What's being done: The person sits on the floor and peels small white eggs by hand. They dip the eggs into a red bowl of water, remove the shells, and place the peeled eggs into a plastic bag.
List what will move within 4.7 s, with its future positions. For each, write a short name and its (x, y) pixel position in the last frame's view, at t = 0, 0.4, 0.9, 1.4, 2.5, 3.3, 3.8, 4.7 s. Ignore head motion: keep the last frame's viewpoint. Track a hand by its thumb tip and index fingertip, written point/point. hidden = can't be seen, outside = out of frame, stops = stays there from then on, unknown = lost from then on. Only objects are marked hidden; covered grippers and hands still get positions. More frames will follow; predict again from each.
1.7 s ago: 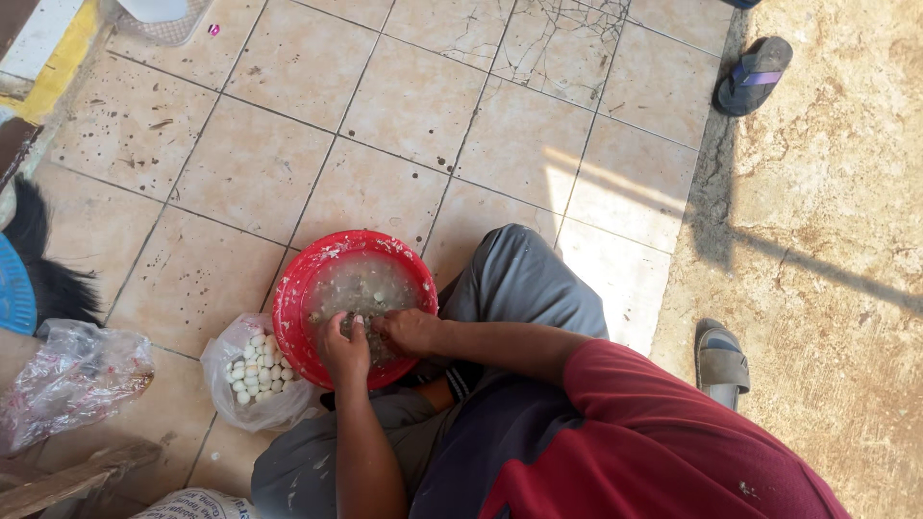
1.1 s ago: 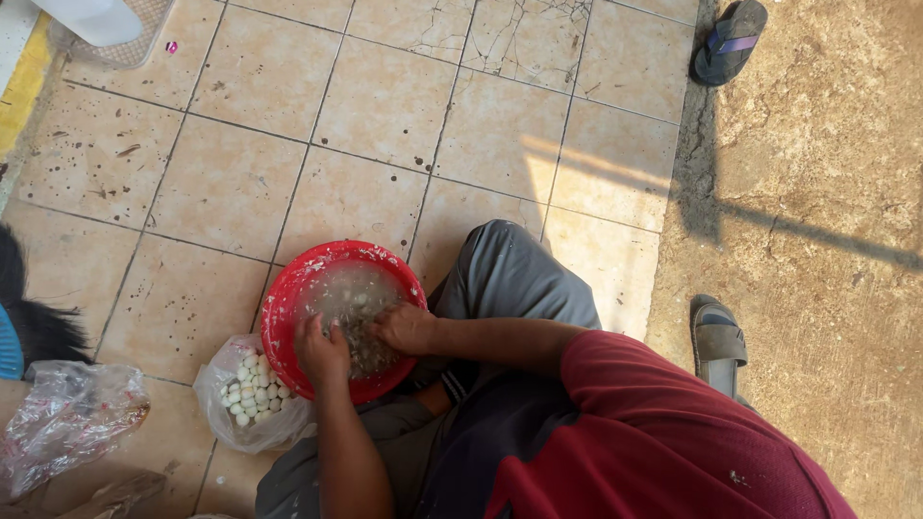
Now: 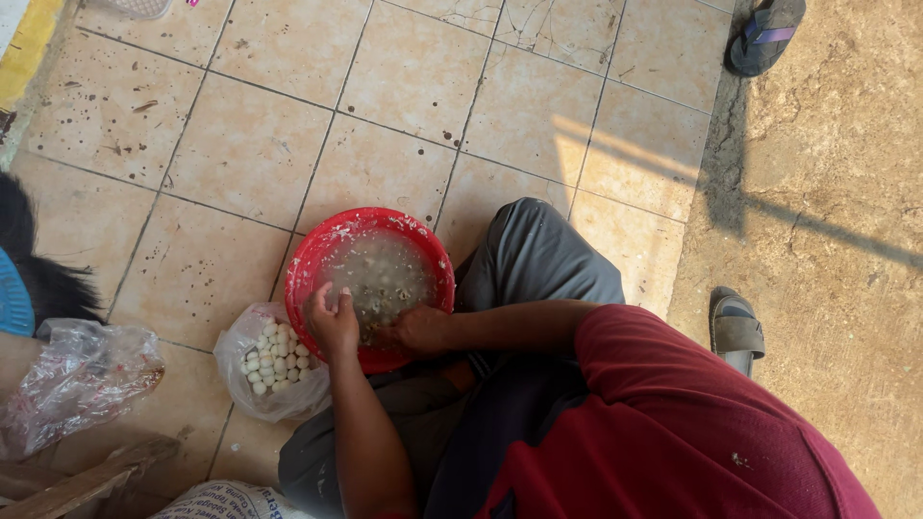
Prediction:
small white quail egg: (345, 293) (363, 289) (358, 291) (352, 294) (355, 294) (378, 260) (365, 266) (365, 271)
left hand: (343, 290)/(329, 284) (364, 287)/(347, 280) (367, 306)/(365, 297) (348, 291)/(350, 283) (353, 293)/(358, 288) (376, 267)/(369, 251) (374, 271)/(361, 260) (368, 275)/(363, 263)
right hand: (400, 344)/(384, 333) (398, 357)/(399, 341) (399, 347)/(388, 337) (402, 352)/(388, 340) (407, 363)/(392, 358) (379, 261)/(373, 259) (372, 262)/(366, 254) (368, 268)/(359, 263)

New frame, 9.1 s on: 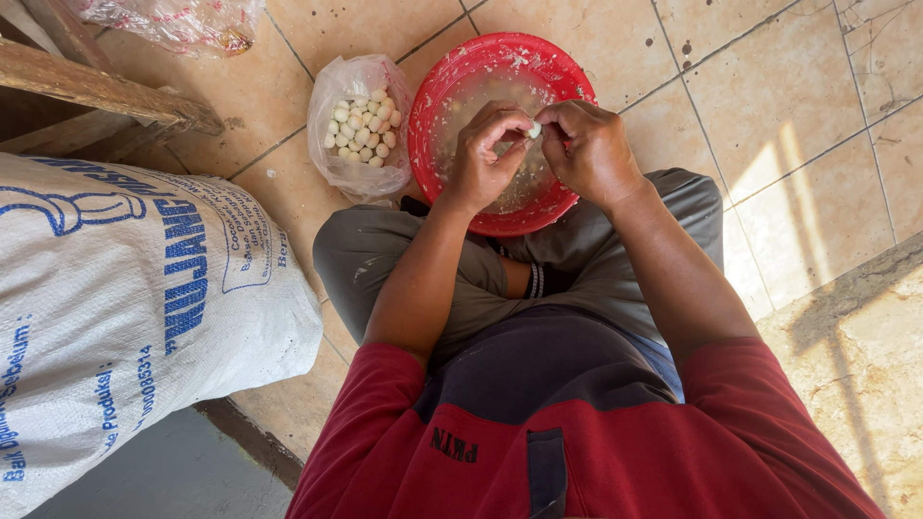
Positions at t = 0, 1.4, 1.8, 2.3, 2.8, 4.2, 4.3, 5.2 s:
right hand: (547, 128)/(543, 119) (540, 130)/(540, 121) (546, 129)/(545, 120) (548, 129)/(542, 118) (542, 137)/(544, 124) (534, 142)/(536, 131) (534, 138)/(535, 128) (547, 132)/(549, 124)

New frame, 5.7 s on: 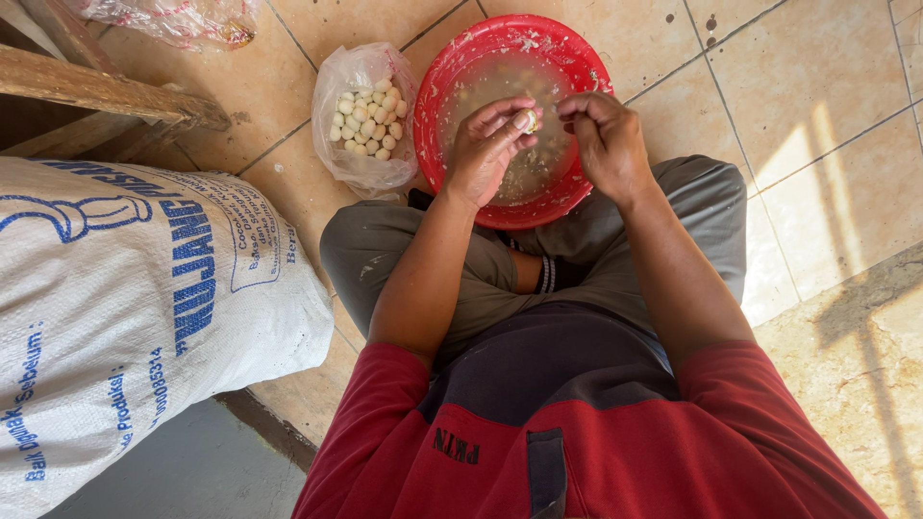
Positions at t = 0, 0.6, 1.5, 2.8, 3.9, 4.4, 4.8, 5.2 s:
small white quail egg: (528, 121) (537, 145) (541, 146) stops
left hand: (521, 120)/(529, 104) (530, 143)/(526, 133) (535, 144)/(532, 128) (547, 169)/(542, 136) (540, 166)/(536, 140) (539, 161)/(545, 133) (534, 161)/(532, 137) (540, 161)/(537, 137)
right hand: (574, 115)/(564, 110) (555, 142)/(550, 134) (566, 152)/(560, 144) (557, 156)/(555, 150) (558, 153)/(558, 148) (565, 133)/(565, 130) (553, 156)/(555, 147) (557, 145)/(561, 141)

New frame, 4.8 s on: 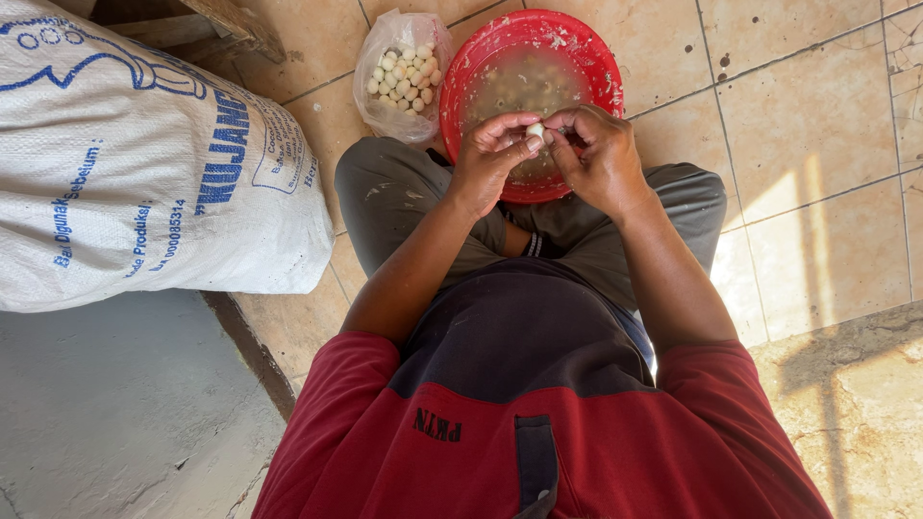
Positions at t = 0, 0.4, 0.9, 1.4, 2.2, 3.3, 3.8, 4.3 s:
small white quail egg: (535, 133) (538, 134) (544, 128) (529, 128) (546, 137) (540, 140) (534, 151) (531, 151)
right hand: (549, 136)/(552, 126) (555, 129)/(558, 124) (567, 125)/(562, 121) (542, 143)/(548, 129) (564, 139)/(566, 132) (579, 122)/(572, 116) (549, 146)/(545, 138) (562, 138)/(557, 139)

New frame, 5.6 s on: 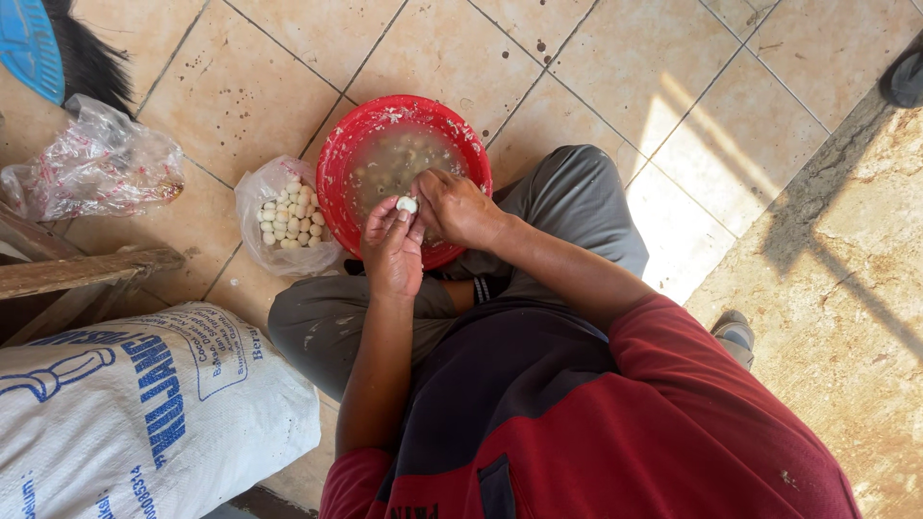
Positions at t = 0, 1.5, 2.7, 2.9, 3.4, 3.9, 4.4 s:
small white quail egg: (407, 206) hidden (389, 204) (377, 207) (398, 198) stops
left hand: (401, 214)/(393, 201) (390, 202)/(386, 174) (390, 202)/(384, 193) (380, 206)/(377, 198) (395, 208)/(395, 194) stops
right hand: (421, 201)/(421, 188) (426, 193)/(412, 175) (420, 250)/(417, 244) (423, 250)/(414, 240) (406, 204)/(402, 195) (409, 204)/(408, 193) (413, 201)/(413, 194)

